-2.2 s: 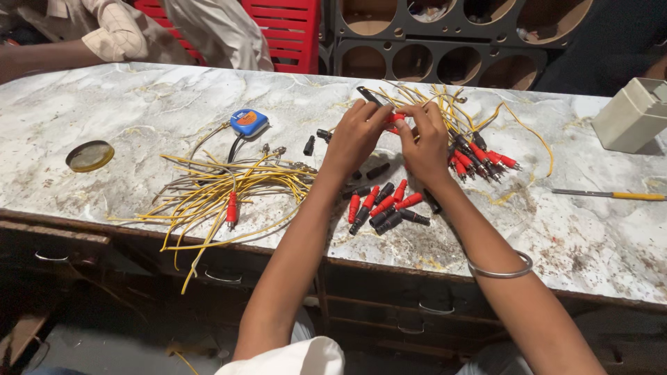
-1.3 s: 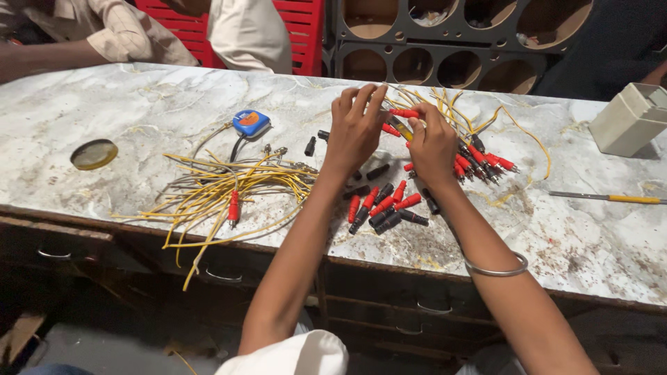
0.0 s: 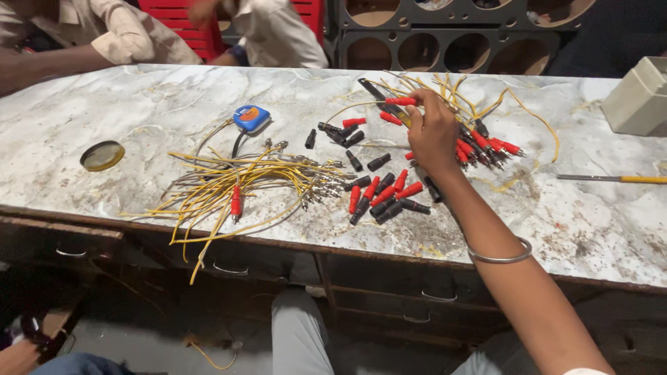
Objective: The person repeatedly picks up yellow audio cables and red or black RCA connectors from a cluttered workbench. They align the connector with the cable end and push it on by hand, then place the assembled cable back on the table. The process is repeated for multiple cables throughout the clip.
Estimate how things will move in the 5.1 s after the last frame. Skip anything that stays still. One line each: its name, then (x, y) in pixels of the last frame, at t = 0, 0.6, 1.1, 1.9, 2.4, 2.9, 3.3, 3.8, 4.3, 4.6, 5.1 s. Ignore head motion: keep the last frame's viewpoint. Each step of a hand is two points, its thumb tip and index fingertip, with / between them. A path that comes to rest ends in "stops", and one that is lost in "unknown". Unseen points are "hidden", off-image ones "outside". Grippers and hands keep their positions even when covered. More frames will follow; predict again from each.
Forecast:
yellow audio cable with metal plug: (352, 106) (350, 108) (386, 103) (386, 110) (390, 109) (312, 141) (319, 148) (322, 144) (313, 137) (315, 136) (313, 110)

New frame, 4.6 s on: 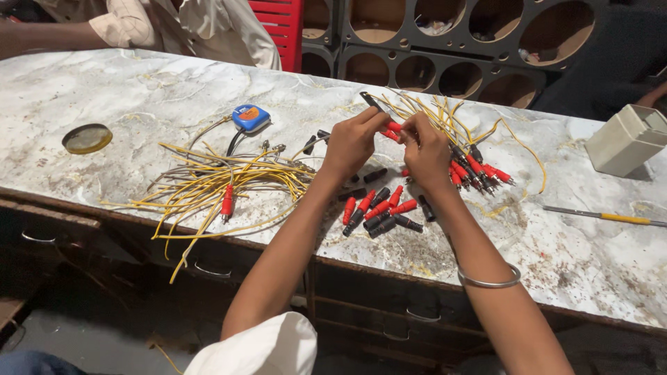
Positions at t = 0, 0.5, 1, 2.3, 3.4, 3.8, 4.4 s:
yellow audio cable with metal plug: (312, 144) (312, 117) (314, 139) (318, 142) (314, 138) (321, 159) (320, 160)
left hand: (375, 127)/(387, 120) (380, 124)/(375, 126) (371, 135)/(377, 129) (384, 124)/(383, 112) (387, 128)/(384, 123) (391, 134)/(388, 133) (389, 124)/(387, 124)
right hand: (404, 129)/(407, 128) (407, 128)/(406, 123) (410, 125)/(409, 130) (418, 122)/(416, 116) (407, 128)/(400, 134) (402, 132)/(404, 129) (405, 130)/(405, 123)

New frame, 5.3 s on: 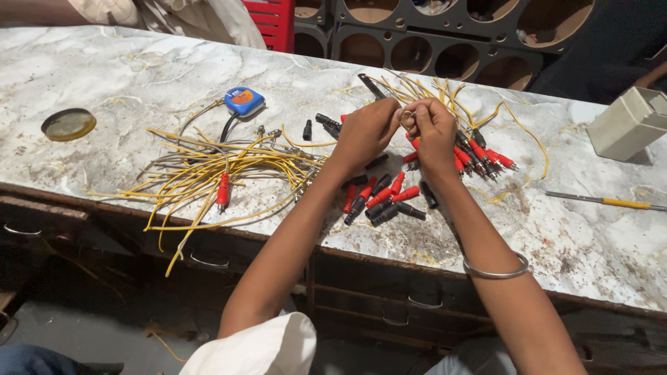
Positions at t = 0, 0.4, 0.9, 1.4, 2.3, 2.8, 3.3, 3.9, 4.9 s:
red RCA connector sleeve: hidden hidden hidden hidden hidden hidden hidden (354, 91) (371, 95)
yellow audio cable with metal plug: (323, 145) (315, 153) (316, 156) (315, 156) (315, 156) (379, 112) (380, 122) (386, 82) (391, 91)
left hand: (401, 113)/(392, 116) (402, 105)/(397, 124) (402, 103)/(398, 126) (398, 102)/(398, 120) (399, 102)/(396, 117) (384, 115)/(375, 94) (350, 142)/(350, 136) (347, 103)/(364, 78) (351, 116)/(364, 91)
right hand: (419, 104)/(407, 111) (422, 100)/(413, 109) (420, 99)/(414, 106) (412, 107)/(409, 105) (412, 110)/(411, 107) (423, 106)/(420, 102) (427, 109)/(427, 105) (439, 106)/(438, 102) (429, 105)/(426, 102)

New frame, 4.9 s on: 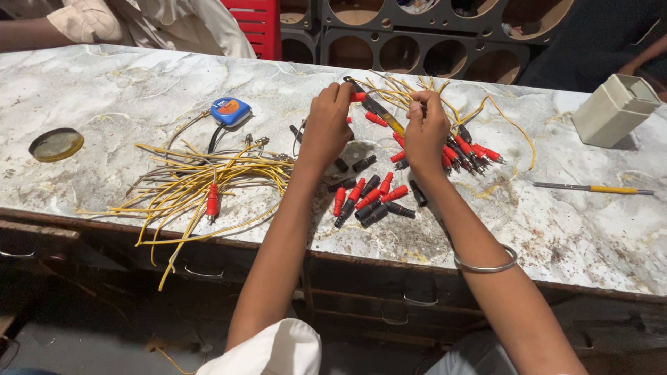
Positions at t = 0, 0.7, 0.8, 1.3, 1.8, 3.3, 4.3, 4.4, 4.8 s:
red RCA connector sleeve: (357, 97) (359, 99) (355, 97) (352, 98) (354, 100) (377, 107) stops
yellow audio cable with metal plug: (377, 92) (377, 98) (376, 97) (373, 97) (373, 101) (297, 112) stops
left hand: (339, 119)/(351, 94) (345, 109)/(347, 104) (345, 104)/(344, 104) (341, 109)/(342, 103) (339, 112)/(347, 99) (370, 114)/(367, 108) (354, 113)/(362, 104) (355, 115)/(364, 103) (368, 114)/(368, 108)
right hand: (415, 103)/(413, 100) (407, 103)/(405, 103) (405, 104)/(402, 102) (403, 106)/(400, 103) (402, 104)/(399, 103) (395, 103)/(390, 106) (391, 111)/(390, 104) stops

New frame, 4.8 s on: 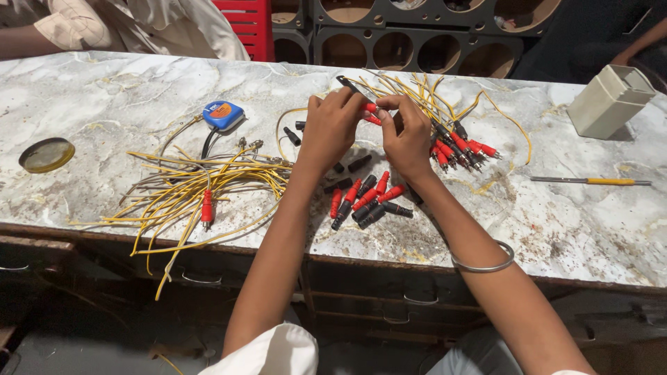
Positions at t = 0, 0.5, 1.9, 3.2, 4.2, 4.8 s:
yellow audio cable with metal plug: (294, 109) (308, 93) (305, 96) (307, 98) (305, 110) (307, 113)
right hand: (383, 112)/(381, 104) (395, 108)/(394, 100) (394, 108)/(396, 105) (388, 106)/(389, 103) (392, 107)/(388, 100) (392, 107)/(389, 105)

